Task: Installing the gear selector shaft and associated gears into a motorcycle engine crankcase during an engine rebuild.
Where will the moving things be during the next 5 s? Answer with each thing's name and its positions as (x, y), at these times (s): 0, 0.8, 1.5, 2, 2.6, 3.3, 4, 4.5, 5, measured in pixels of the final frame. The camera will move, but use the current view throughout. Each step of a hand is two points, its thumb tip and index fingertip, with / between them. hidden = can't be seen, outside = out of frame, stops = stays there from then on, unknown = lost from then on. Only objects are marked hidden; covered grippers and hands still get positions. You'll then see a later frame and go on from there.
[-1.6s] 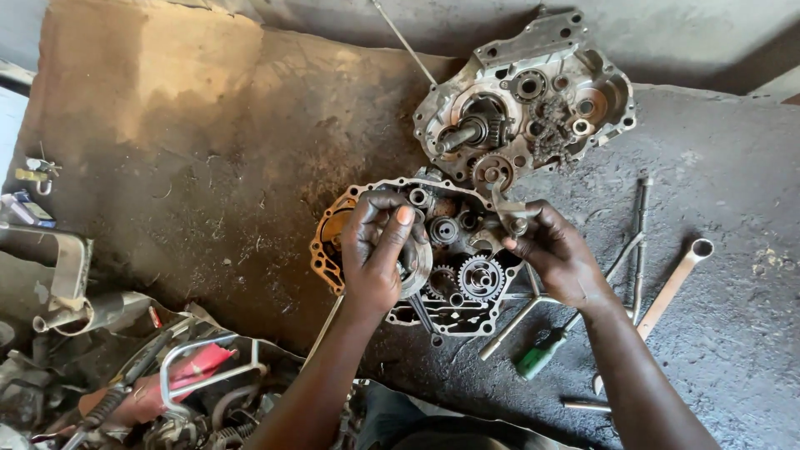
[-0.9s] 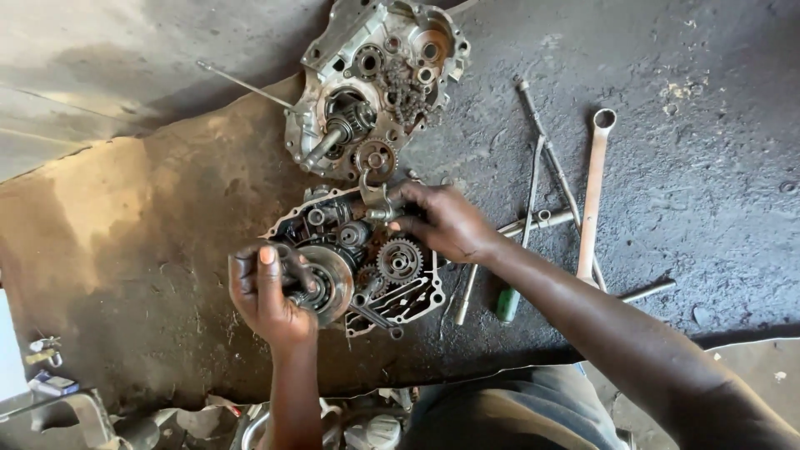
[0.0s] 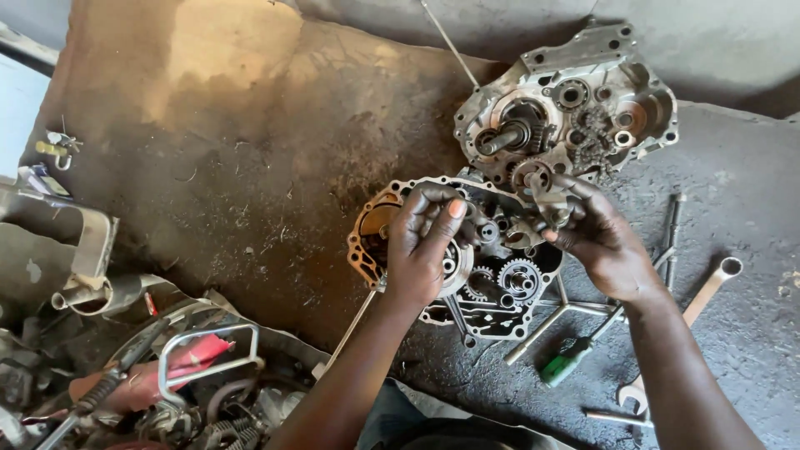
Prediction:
steel gear shift fork: (548, 206) (534, 211) (571, 235) (545, 224) (562, 205) (594, 167) (777, 132) (670, 156) (609, 237)
steel selector shaft with forks: (450, 217) (477, 198) (456, 214) (455, 217) (473, 206) (546, 165) (549, 191) (568, 176) (563, 202)
left hand: (460, 206)/(465, 203) (491, 211)/(496, 205) (470, 208)/(474, 213) (472, 209)/(472, 216) (490, 202)/(489, 195) (523, 130)/(522, 162) (553, 180)/(540, 186) (541, 175)/(531, 191) (561, 185)/(555, 165)
right hand: (548, 237)/(556, 170) (547, 234)/(534, 182) (576, 252)/(570, 248) (555, 234)/(542, 202) (558, 215)/(555, 181) (580, 143)/(579, 124) (747, 103)/(742, 98) (649, 122)/(619, 145) (573, 221)/(571, 225)

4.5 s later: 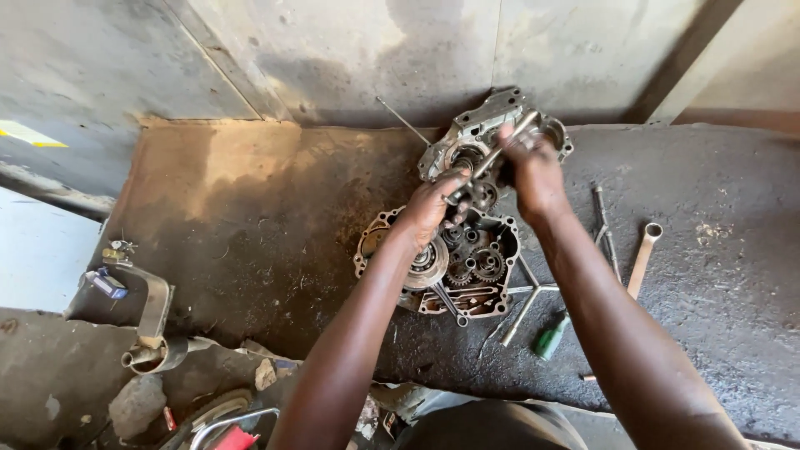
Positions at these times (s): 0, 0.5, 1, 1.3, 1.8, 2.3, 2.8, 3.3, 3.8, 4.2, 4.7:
steel gear shift fork: (530, 141) (511, 193) (506, 207) (490, 213) (484, 227) (477, 225) (477, 232) (473, 220) (469, 225) (474, 231) (476, 231)
steel selector shaft with forks: (481, 167) (482, 182) (431, 187) (416, 195) (414, 199) (409, 191) (406, 186) (412, 193) (408, 190) (417, 199) (421, 199)
left hand: (465, 170)/(464, 184) (477, 172)/(475, 166) (431, 166)/(444, 170) (396, 179)/(433, 204) (401, 198)/(427, 189) (403, 188)/(425, 181) (400, 182)/(426, 182) (406, 193)/(427, 185) (403, 186)/(425, 178) (413, 196)/(432, 190) (416, 191)/(433, 191)
right hand: (509, 125)/(504, 143) (485, 186)/(490, 194) (489, 209)/(488, 199) (478, 225)/(480, 210) (473, 236)/(476, 228) (473, 235)/(468, 229) (473, 240)/(467, 236) (468, 230)/(460, 226) (468, 231)/(460, 225) (466, 239)/(460, 230) (464, 242)/(466, 239)

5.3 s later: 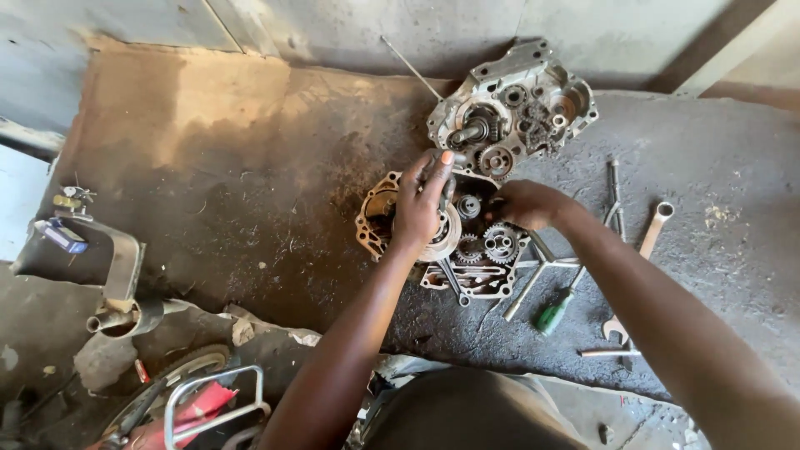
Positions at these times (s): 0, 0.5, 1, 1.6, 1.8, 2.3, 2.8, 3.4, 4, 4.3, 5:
steel gear shift fork: (496, 206) (499, 203) (501, 199) (538, 119) (542, 101) (524, 115) (509, 187) (494, 199) (508, 189) (490, 199) (495, 193)
steel selector shaft with forks: (449, 172) (485, 146) (488, 148) (522, 157) (508, 158) (482, 115) (428, 132) (436, 146) (436, 142) stops
left hand: (442, 157)/(460, 164) (478, 111)/(494, 157) (487, 112)/(496, 157) (502, 98)/(513, 149) (523, 135)/(512, 168) (503, 100)/(491, 114) (442, 116)/(448, 128) (450, 138)/(456, 150) (451, 145)/(448, 167) (456, 149)/(456, 165) (453, 149)/(458, 155)
right hand: (482, 221)/(488, 217) (494, 225)/(492, 216) (500, 210)/(490, 199) (520, 117)/(519, 121) (526, 88)/(523, 98) (494, 113)/(498, 112) (512, 185)/(510, 173) (487, 221)/(488, 202) (512, 197)/(511, 185) (481, 215)/(478, 200) (490, 206)/(487, 199)

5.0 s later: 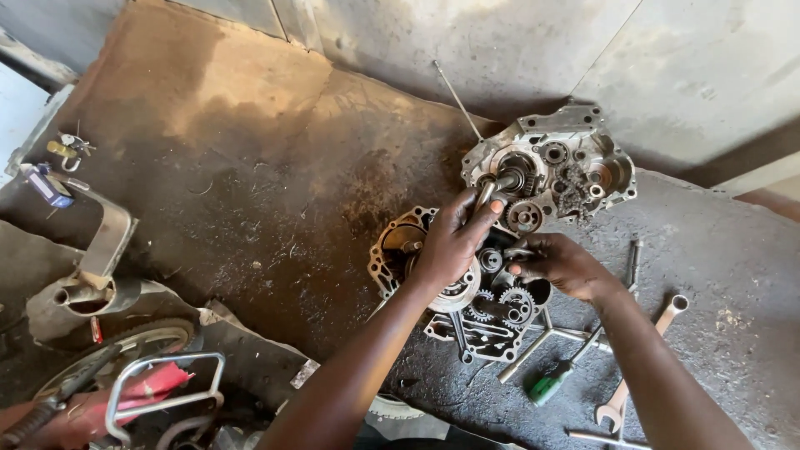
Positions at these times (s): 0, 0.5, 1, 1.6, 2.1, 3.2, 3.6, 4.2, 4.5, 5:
steel gear shift fork: (520, 255) (524, 256) (520, 262) (537, 264) (563, 310) (518, 261) (510, 261) (566, 261) (523, 261) (510, 266)
steel selector shaft with forks: (484, 198) (486, 197) (486, 199) (520, 234) (551, 264) (508, 229) (496, 237) stops
left hand: (495, 208)/(498, 214) (499, 211)/(504, 210) (498, 210)/(500, 215) (531, 273)/(506, 255) (550, 289)/(539, 268) (516, 255)/(495, 223) (497, 278)/(483, 252) (493, 272)/(477, 248) (497, 269)/(478, 248) (497, 263)/(484, 251)
right hand: (512, 268)/(509, 257) (512, 269)/(515, 260) (513, 280)/(516, 261) (542, 266)/(542, 248) (551, 302)/(561, 300) (506, 279)/(508, 262) (499, 283)/(504, 267) (569, 245)/(565, 251) (508, 279)/(514, 271) (497, 279)/(496, 275)

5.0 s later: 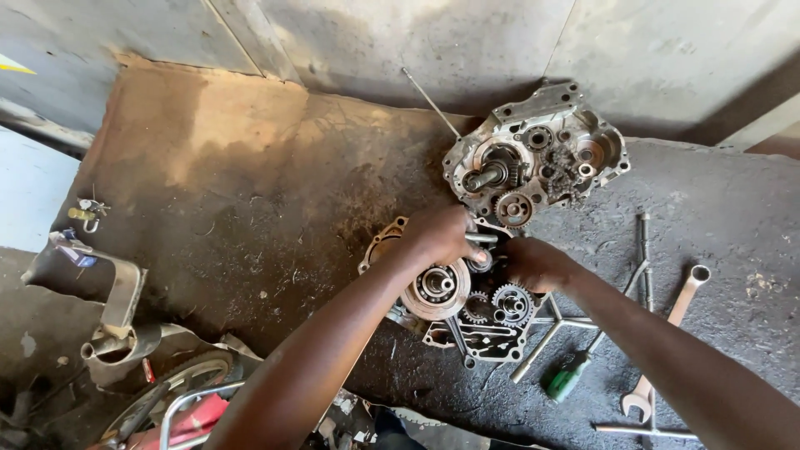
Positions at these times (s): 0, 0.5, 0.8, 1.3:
right hand: (487, 277)/(488, 273) (494, 283)/(490, 274) (484, 278)/(481, 254) (480, 279)/(479, 259)

